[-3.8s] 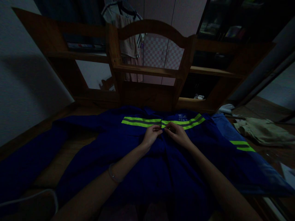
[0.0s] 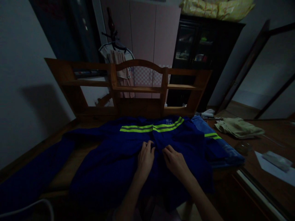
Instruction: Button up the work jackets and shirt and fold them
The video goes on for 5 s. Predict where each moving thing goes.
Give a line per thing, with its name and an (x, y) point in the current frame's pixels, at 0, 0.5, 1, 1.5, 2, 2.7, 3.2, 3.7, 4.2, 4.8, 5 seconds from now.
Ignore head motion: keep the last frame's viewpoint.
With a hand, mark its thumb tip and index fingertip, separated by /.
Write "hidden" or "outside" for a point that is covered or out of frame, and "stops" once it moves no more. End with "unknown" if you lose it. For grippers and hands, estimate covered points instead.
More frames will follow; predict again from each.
left hand: (154, 148)/(155, 144) (154, 148)/(154, 148) (151, 147)/(152, 145) (152, 146)/(152, 146) (152, 147)/(149, 149) (150, 145)/(146, 145) (150, 146)/(147, 145) (151, 149)/(148, 146) (152, 148)/(151, 147) (154, 150)/(153, 150) (160, 168)/(161, 164)
right hand: (166, 153)/(163, 153) (165, 152)/(160, 150) (156, 148)/(153, 146) (156, 148)/(155, 147) (155, 149)/(155, 147) (156, 146)/(155, 147) (156, 148)/(152, 149) (155, 148)/(154, 149) (156, 146)/(155, 148) (158, 145)/(156, 146) (159, 145)/(157, 145)

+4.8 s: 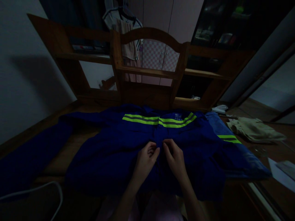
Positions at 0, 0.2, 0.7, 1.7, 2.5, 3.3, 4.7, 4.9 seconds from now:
blue work jacket with reflective stripes: (157, 146) (155, 147) (155, 147) (158, 143) (159, 140) (158, 141) (154, 140) (154, 140)
left hand: (160, 149)/(159, 149) (166, 172)/(167, 168) (165, 173)/(166, 174) (151, 135)/(151, 126) (159, 147)/(160, 144) (158, 145)/(157, 145) (153, 144)/(151, 140) (154, 144)/(151, 140)
right hand: (166, 145)/(163, 145) (168, 145)/(165, 144) (212, 161)/(208, 157) (206, 118)/(207, 120) (176, 152)/(170, 150) (165, 148)/(159, 146) (158, 147)/(156, 145) (158, 148)/(156, 144)

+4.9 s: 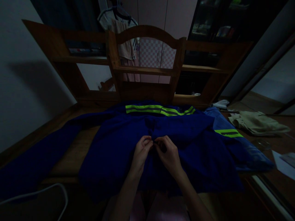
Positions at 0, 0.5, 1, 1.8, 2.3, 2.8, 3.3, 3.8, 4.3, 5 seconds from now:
left hand: (154, 141)/(152, 138) (154, 141)/(151, 137) (155, 142)/(151, 137) (155, 144)/(156, 140) (156, 143)/(156, 140) (156, 143)/(156, 140) (156, 144)/(158, 141) (157, 144)/(155, 140) (156, 189)/(156, 180) (160, 179)/(161, 174)
right hand: (159, 145)/(156, 142) (160, 143)/(158, 140) (161, 144)/(158, 140) (161, 145)/(158, 143) (161, 145)/(158, 142) (160, 144)/(158, 142) (159, 144)/(158, 142) (165, 141)/(164, 140) (186, 179)/(182, 176) (170, 185)/(170, 174)

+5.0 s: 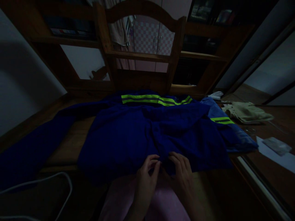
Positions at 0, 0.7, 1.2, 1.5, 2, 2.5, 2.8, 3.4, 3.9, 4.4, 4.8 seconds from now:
left hand: (159, 162)/(159, 158) (160, 161)/(158, 159) (157, 155)/(158, 154) (157, 153)/(158, 152) (156, 153)/(159, 152) (157, 157)/(157, 153) (163, 158)/(161, 154) (164, 162)/(160, 156) (164, 160)/(160, 155) (165, 154)/(160, 153) (161, 155)/(157, 149)
right hand: (168, 167)/(168, 157) (176, 157)/(175, 157) (168, 159)/(166, 156) (165, 161)/(161, 155) (166, 159)/(162, 155) (165, 157)/(164, 158) (167, 157)/(163, 157) (167, 162)/(165, 161) (167, 164)/(162, 162) (168, 157)/(166, 158) (168, 156)/(165, 157)

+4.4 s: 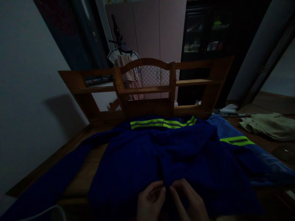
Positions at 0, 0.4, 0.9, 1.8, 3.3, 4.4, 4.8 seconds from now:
blue work jacket with reflective stripes: (160, 153) (160, 152) (160, 154) (160, 154) (159, 137) (157, 145) (157, 145)
left hand: (168, 187)/(165, 185) (166, 188)/(162, 179) (166, 192)/(166, 186) (166, 194)/(170, 189) (119, 117)/(113, 118) (167, 175)/(167, 173) (167, 173)/(168, 173)
right hand: (174, 190)/(172, 192) (173, 189)/(172, 191) (174, 193)/(172, 196) (174, 189)/(173, 193) (198, 111)/(201, 108) (178, 175)/(172, 172) (179, 170)/(173, 162)

